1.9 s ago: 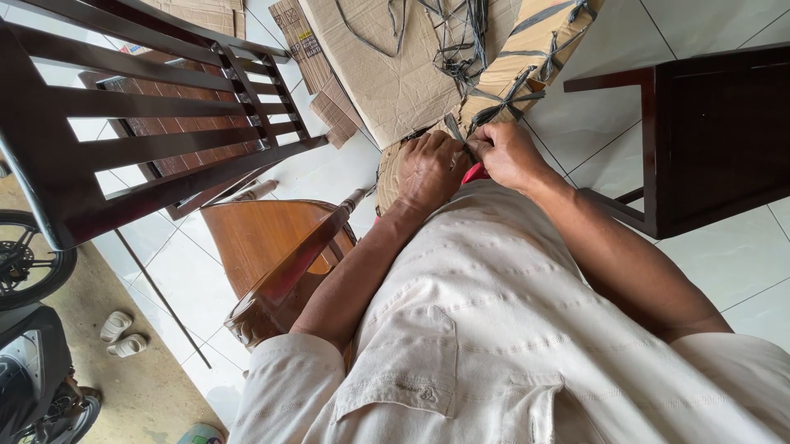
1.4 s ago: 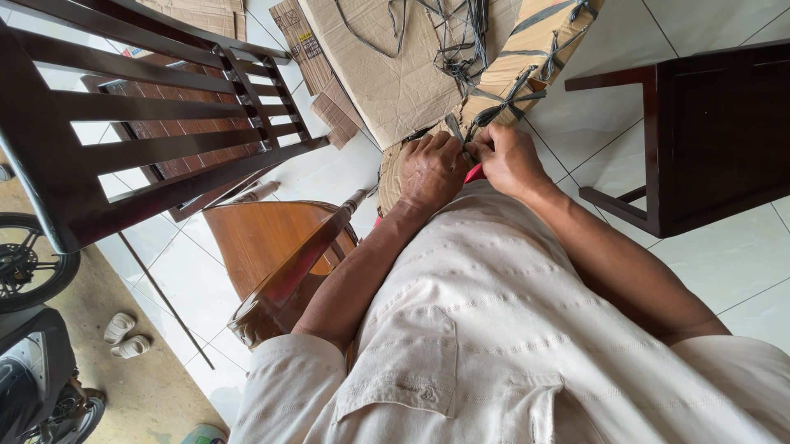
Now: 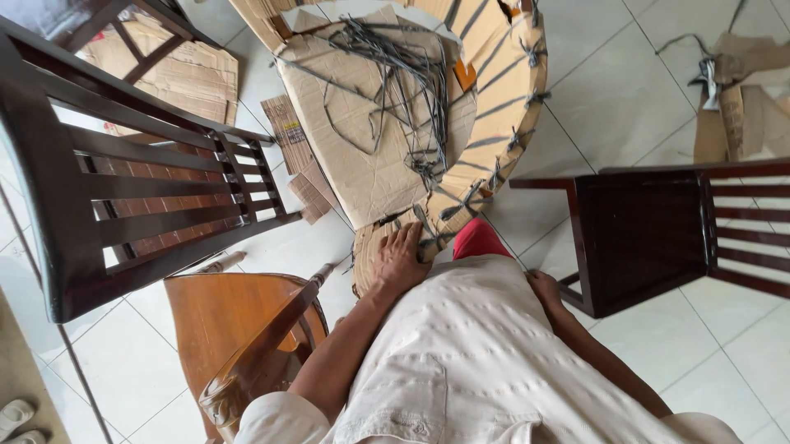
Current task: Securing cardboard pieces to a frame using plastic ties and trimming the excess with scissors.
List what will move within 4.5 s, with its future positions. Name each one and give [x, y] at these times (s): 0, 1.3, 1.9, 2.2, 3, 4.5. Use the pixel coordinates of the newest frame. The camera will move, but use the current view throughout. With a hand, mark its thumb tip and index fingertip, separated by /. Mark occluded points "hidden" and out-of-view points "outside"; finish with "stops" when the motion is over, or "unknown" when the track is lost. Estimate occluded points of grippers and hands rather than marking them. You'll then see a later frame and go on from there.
left hand: [432, 263]/[420, 222] [434, 263]/[413, 228] [432, 255]/[382, 232] [472, 250]/[481, 252] [514, 129]/[520, 157] [520, 76]/[548, 92]
right hand: [520, 270]/[524, 272] [556, 185]/[558, 187] [571, 82]/[571, 86] [572, 31]/[571, 36] outside outside

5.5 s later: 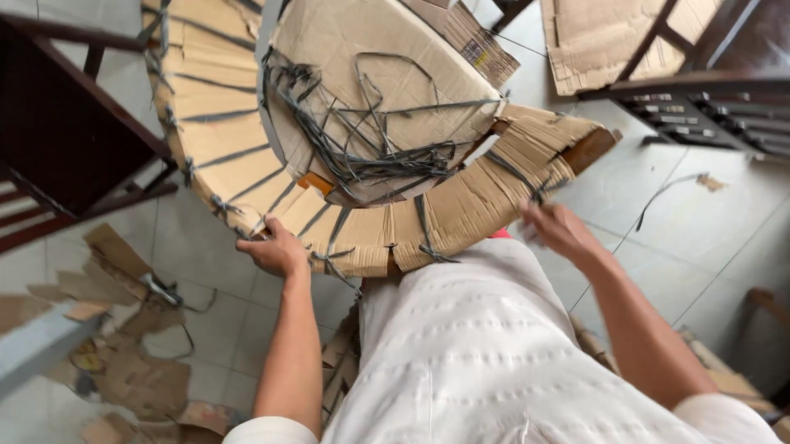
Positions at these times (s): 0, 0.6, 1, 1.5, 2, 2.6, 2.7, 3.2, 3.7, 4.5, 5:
dark grey plastic tie strip: [397, 57] [397, 57] [423, 91] [438, 97] [466, 257] [508, 243] [512, 246] [493, 256] [456, 222] [552, 176] [560, 143]
left hand: [268, 220]/[239, 236] [266, 223]/[250, 237] [268, 220]/[251, 234] [275, 225]/[247, 238] [438, 239]/[438, 219] [402, 150]/[421, 164] [408, 156]/[427, 169] [448, 186]/[470, 187] [388, 141]/[418, 134] [501, 199]/[530, 179] [514, 152]/[495, 149]
right hand: [523, 206]/[528, 218] [431, 116]/[426, 101] [453, 115]/[449, 109] [469, 159]/[450, 138] [493, 293]/[470, 267] [575, 282]/[568, 265] [584, 289]/[579, 276] [536, 249]/[551, 221] [492, 246]/[482, 254] [526, 195]/[517, 204] [536, 186]/[532, 176]

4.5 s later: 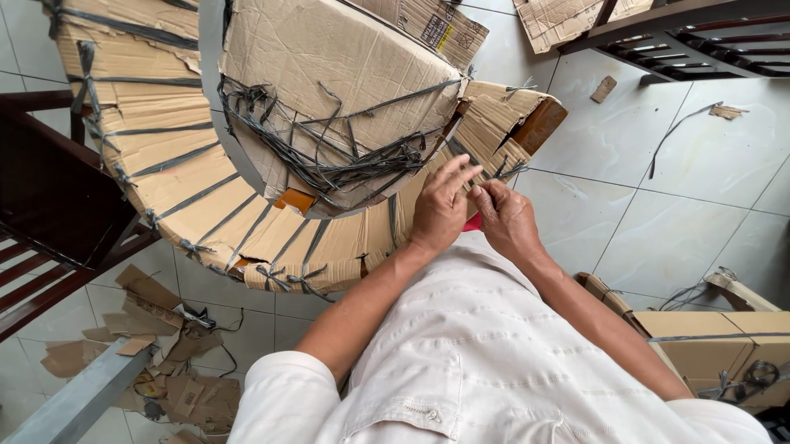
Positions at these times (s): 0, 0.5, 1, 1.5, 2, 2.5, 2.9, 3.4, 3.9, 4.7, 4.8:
dark grey plastic tie strip: [473, 176] [468, 154] [472, 180] [477, 201] [454, 212] [422, 196] [433, 194] [504, 154] [514, 171] [520, 165] [521, 160]
left hand: [455, 194]/[479, 169] [455, 145]/[442, 142] [451, 145]/[444, 134] [461, 130]/[450, 134] [473, 114]/[456, 137] [499, 134]/[470, 153] [505, 130]/[474, 149] [493, 128]/[470, 140] [480, 182]/[492, 159] [504, 149]/[503, 148] [511, 149]/[512, 147]
right hand: [477, 187]/[471, 196] [482, 178]/[478, 167] [488, 211]/[487, 173] [527, 232]/[526, 205] [514, 245]/[514, 224] [534, 201]/[538, 192] [489, 173]/[490, 144] [517, 175]/[508, 185] [530, 191]/[519, 195] [539, 174]/[533, 174] [538, 171]/[533, 171]

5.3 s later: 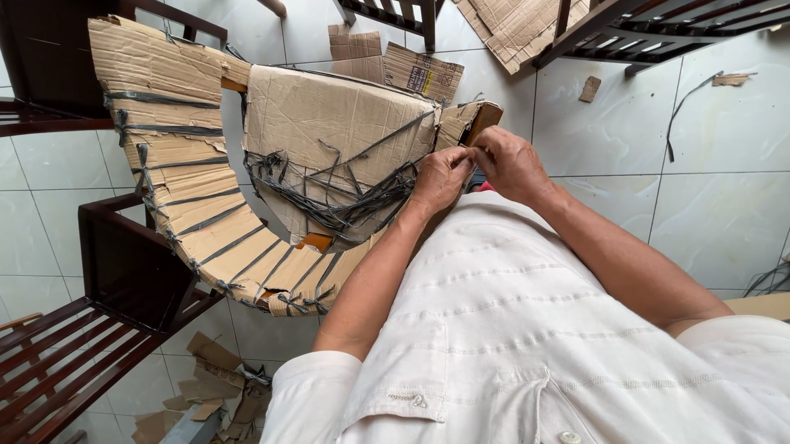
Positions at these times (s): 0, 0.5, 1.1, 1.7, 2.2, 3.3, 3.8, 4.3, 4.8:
dark grey plastic tie strip: [470, 153] [471, 157] [455, 159] [457, 157] [465, 155] [481, 156] [472, 150] [472, 152] [465, 154]
left hand: [475, 159]/[482, 158] [463, 149]/[464, 160] [453, 150]/[459, 165] [447, 148]/[447, 149] [455, 155]/[455, 159] [480, 156]/[479, 154] [474, 152]/[472, 149] [469, 150]/[465, 148] [477, 174]/[472, 177]
right hand: [475, 150]/[474, 152] [484, 159]/[480, 159] [465, 167]/[466, 168] [468, 167]/[468, 169] [476, 151]/[481, 156] [486, 136]/[479, 143] [478, 148]/[474, 146] [481, 143]/[480, 147] [456, 142]/[461, 146]

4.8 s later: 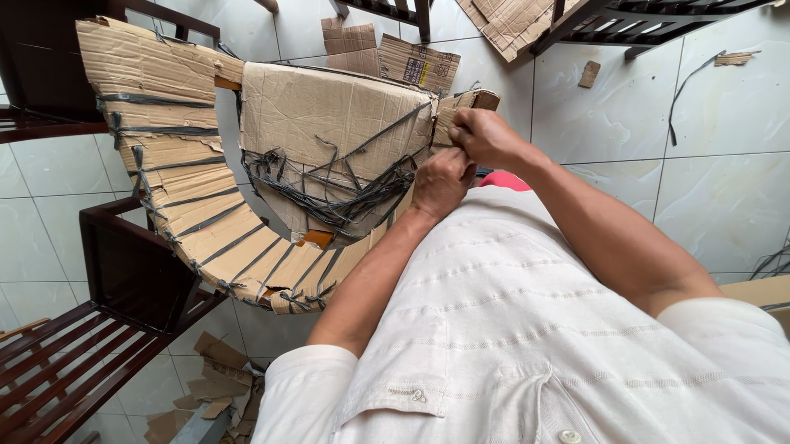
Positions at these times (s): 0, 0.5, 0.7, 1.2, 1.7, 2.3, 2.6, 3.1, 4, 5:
dark grey plastic tie strip: [462, 146] [467, 139] [465, 142] [474, 147] [468, 149] [468, 152] [481, 155] [481, 153] [479, 143] [450, 139]
left hand: [474, 165]/[470, 168] [475, 154]/[474, 153] [477, 154]/[476, 155] [473, 151]/[476, 152] [457, 133]/[446, 137] [452, 155]/[451, 159] [480, 157]/[479, 163] [467, 139]/[471, 147] [476, 147]/[478, 142] [464, 150]/[464, 150]
right hand: [452, 134]/[458, 138] [473, 124]/[470, 129] [470, 129]/[466, 130] [471, 145]/[468, 139] [483, 139]/[481, 145] [490, 135]/[489, 143] [485, 142]/[486, 150] [491, 139]/[490, 148] [482, 141]/[471, 132] [446, 130]/[441, 125]

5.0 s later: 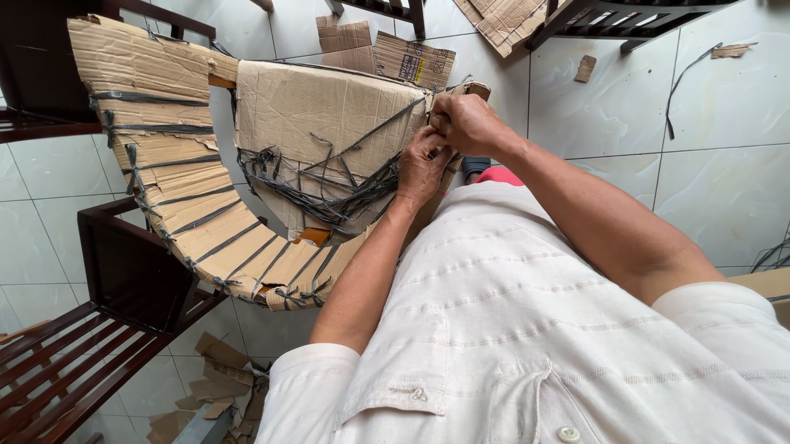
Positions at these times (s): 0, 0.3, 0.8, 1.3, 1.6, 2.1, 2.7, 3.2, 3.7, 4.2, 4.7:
dark grey plastic tie strip: [441, 132] [452, 132] [449, 132] [451, 133] [450, 130] [449, 127] [449, 134] [448, 133] [455, 138] stops
left hand: [455, 143]/[455, 143] [454, 136]/[452, 133] [448, 130]/[446, 127] [447, 125]/[440, 121] [455, 133]/[454, 126] [451, 134]/[443, 123] [445, 133]/[442, 132] [444, 132]/[444, 136] [443, 134]/[441, 139] [448, 123]/[450, 128] [455, 132]/[450, 129]
right hand: [437, 124]/[432, 119] [451, 112]/[445, 110] [453, 138]/[455, 134] [460, 131]/[459, 128] [454, 131]/[452, 128] [455, 130]/[454, 124] [459, 125]/[458, 123] [458, 122]/[459, 121] [474, 126]/[471, 127] [480, 128]/[479, 125] [473, 127]/[471, 122]

